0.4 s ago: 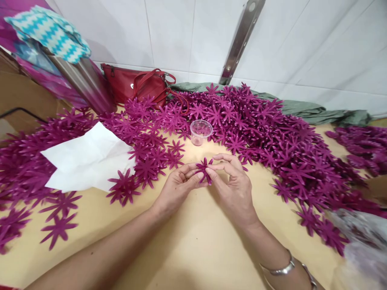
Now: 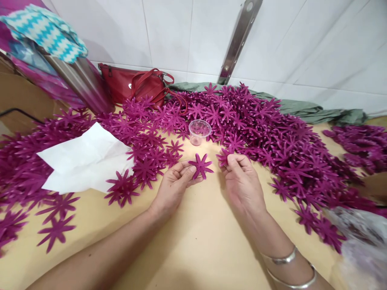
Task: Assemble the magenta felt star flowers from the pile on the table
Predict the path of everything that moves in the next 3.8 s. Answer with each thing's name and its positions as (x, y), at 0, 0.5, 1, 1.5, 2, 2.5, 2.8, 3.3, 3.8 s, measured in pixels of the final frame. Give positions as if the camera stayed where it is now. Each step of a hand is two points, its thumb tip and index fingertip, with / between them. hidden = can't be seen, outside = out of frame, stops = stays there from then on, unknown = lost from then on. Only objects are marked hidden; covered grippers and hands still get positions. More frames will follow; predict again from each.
magenta felt star flower: (201, 166) (212, 180) (228, 231) (184, 154) (210, 179) (198, 170) (199, 171) (200, 169) (191, 163)
magenta felt star flower: (225, 158) (233, 159) (227, 170) (224, 172) hidden hidden hidden (217, 159) (221, 161)
left hand: (201, 167)/(198, 167) (211, 181)/(209, 173) (226, 229)/(229, 223) (186, 156)/(181, 153) (205, 184)/(206, 175) (200, 171)/(198, 169) (202, 170)/(200, 169) (197, 168)/(195, 166) (195, 167)/(197, 162)
right hand: (227, 156)/(229, 160) (234, 150)/(237, 153) (228, 153)/(223, 168) (223, 155)/(221, 175) (226, 158)/(216, 156) (205, 169)/(203, 170) (205, 168)/(203, 173) (222, 156)/(218, 164) (219, 156)/(217, 157)

